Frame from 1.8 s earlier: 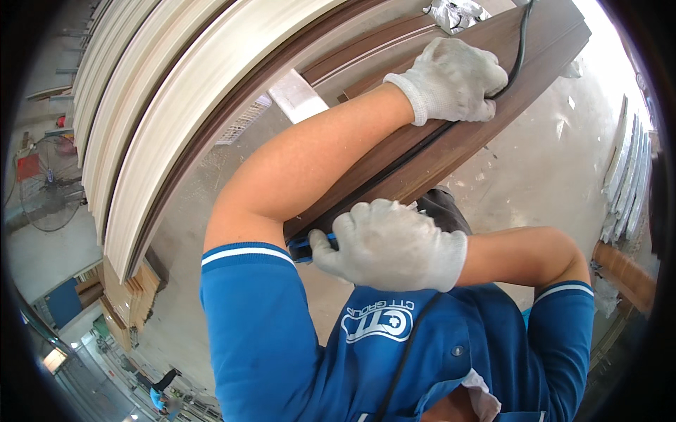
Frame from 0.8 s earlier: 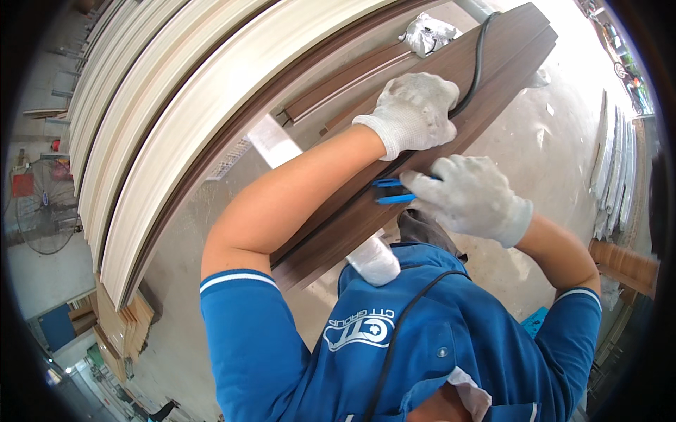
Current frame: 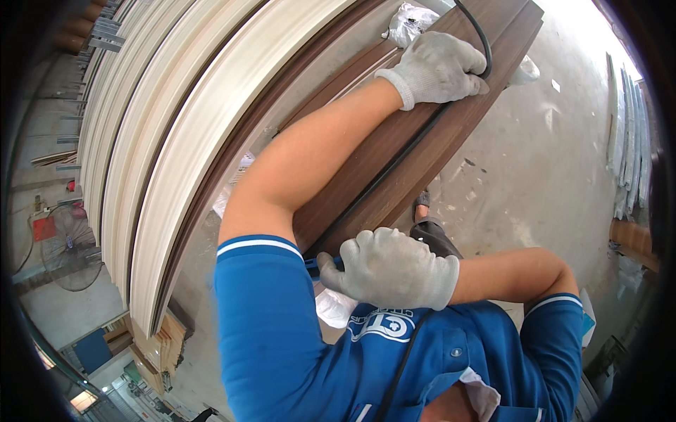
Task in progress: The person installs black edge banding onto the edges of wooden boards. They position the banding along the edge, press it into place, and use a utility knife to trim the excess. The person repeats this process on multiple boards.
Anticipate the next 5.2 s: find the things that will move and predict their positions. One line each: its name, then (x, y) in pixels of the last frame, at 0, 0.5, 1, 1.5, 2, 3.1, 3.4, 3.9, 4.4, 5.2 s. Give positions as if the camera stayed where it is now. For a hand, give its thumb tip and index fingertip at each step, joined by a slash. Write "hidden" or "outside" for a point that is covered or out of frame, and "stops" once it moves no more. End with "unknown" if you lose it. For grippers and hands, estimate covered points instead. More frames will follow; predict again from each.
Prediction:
blue utility knife: (321, 266) (381, 215) (363, 238) (418, 178) (356, 233) (427, 153) (398, 186) (451, 137) (406, 171) (444, 173)
black edge banding strip: (407, 151) (418, 161) (417, 163) (418, 157) (412, 150) (453, 98) (452, 105) (459, 116) (464, 103) (387, 162)
left hand: (484, 91)/(465, 77) (484, 95)/(466, 87) (484, 94)/(469, 86) (487, 96)/(469, 86) (485, 94)/(466, 82) (538, 40)/(532, 43) (522, 47)/(511, 42) (526, 50)/(517, 48) (523, 47)/(510, 42) (354, 109)/(339, 100)
right hand: (353, 272)/(331, 254) (415, 220)/(391, 201) (397, 239)/(377, 219) (446, 183)/(433, 162) (398, 232)/(382, 211) (464, 165)/(447, 139) (432, 198)/(416, 172) (481, 141)/(469, 123) (443, 171)/(422, 155) (461, 186)/(440, 153)

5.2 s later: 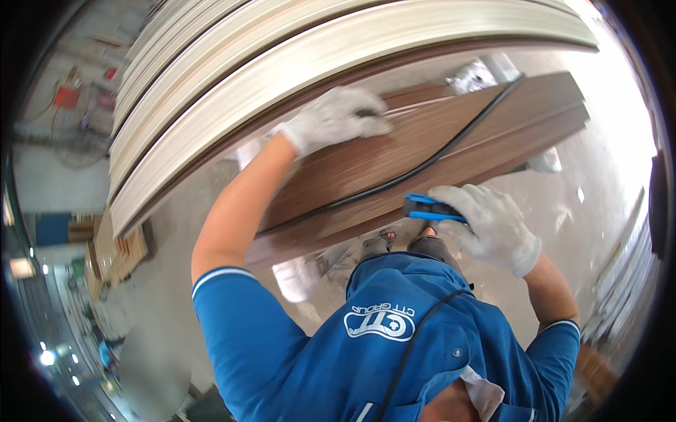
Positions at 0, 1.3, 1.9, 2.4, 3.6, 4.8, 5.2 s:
blue utility knife: (433, 209) (589, 179) (515, 41) (549, 82) (575, 62) (596, 107) (589, 96)
black edge banding strip: (396, 181) (396, 181) (426, 141) (426, 136) (514, 79) (470, 148) (445, 149)
left hand: (388, 129)/(380, 117) (270, 189)/(262, 184) (447, 127)/(424, 99) (515, 73)/(502, 80) (531, 82)/(527, 75) (554, 141)/(549, 126) (552, 146)/(549, 121)
right hand: (442, 226)/(437, 192) (585, 183)/(588, 165) (519, 51)/(518, 46) (547, 95)/(539, 91) (565, 67)/(565, 64) (588, 108)/(587, 101) (585, 99)/(586, 96)

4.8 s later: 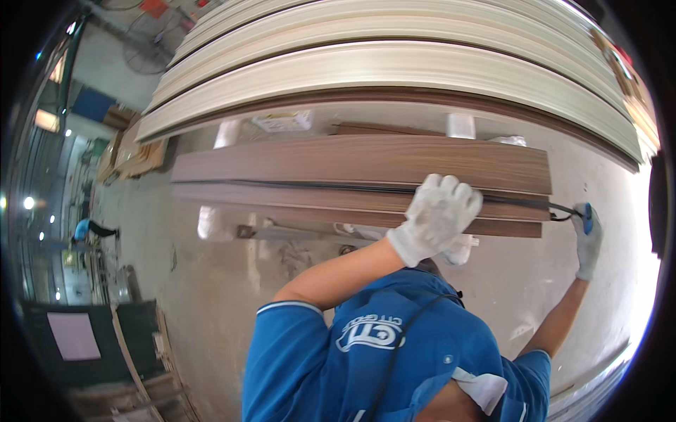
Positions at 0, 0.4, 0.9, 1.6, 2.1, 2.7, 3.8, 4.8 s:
blue utility knife: (587, 218) (586, 203) (614, 163) (567, 186) (555, 210) (565, 143) (221, 190) (269, 183)
black edge banding strip: (380, 189) (367, 181) (350, 175) (369, 186) (366, 191) (370, 178) (241, 153) (308, 147)
left hand: (462, 219)/(467, 200) (464, 224)/(476, 196) (497, 194)/(493, 190) (441, 195)/(453, 183) (457, 199)/(466, 170) (472, 200)/(474, 191) (492, 185)/(498, 175) (509, 186)/(512, 171)
right hand: (574, 215)/(578, 207) (579, 204)/(583, 202) (602, 172)/(603, 158) (554, 183)/(550, 180) (560, 208)/(558, 199) (553, 155)/(549, 141) (237, 192)/(226, 181) (287, 190)/(268, 175)

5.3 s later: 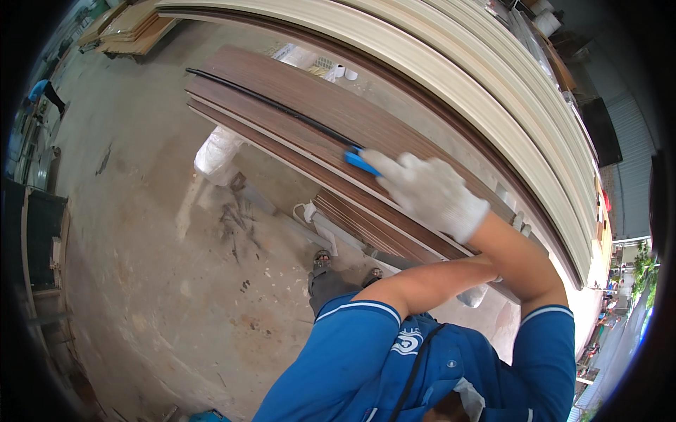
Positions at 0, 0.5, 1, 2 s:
blue utility knife: (362, 162) (424, 150) (441, 179) (463, 219)
black edge banding strip: (338, 137) (383, 154) (412, 156) (405, 170)
left hand: (515, 272)/(521, 262) (518, 265)/(524, 256) (528, 259)/(532, 255) (517, 258)/(522, 249)
right hand: (386, 181)/(370, 154) (424, 171)/(419, 137) (284, 108)/(273, 99) (484, 240)/(468, 209)

